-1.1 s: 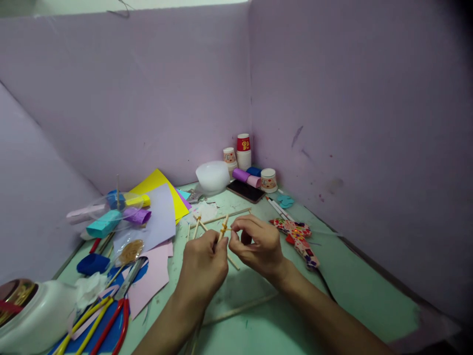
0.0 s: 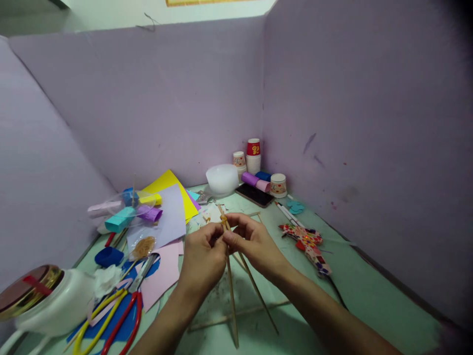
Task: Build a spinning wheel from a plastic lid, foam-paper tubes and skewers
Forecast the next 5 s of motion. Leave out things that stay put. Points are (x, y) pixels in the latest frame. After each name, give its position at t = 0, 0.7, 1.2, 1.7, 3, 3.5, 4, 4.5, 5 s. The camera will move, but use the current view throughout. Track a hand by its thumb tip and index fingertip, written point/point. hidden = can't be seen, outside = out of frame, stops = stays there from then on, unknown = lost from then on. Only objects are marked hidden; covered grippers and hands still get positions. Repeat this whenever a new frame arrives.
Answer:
pair of wooden skewers tied with a rubber band: (225, 221) (228, 222) (231, 222) (227, 226) (237, 232) (232, 233) (226, 234) stops
left hand: (229, 234)/(232, 239) (233, 232)/(232, 243) (234, 234)/(235, 239) (220, 227)/(230, 226) (224, 231)/(225, 234) (226, 231)/(231, 233) (226, 235)/(222, 240) (223, 254)/(225, 255) (224, 246)/(224, 258)
right hand: (221, 235)/(219, 221) (230, 225)/(228, 219) (223, 228)/(223, 228) (215, 238)/(216, 228) (227, 242)/(233, 240) (221, 248)/(231, 240) (223, 249)/(230, 239) (230, 229)/(226, 228) (225, 238)/(222, 235)

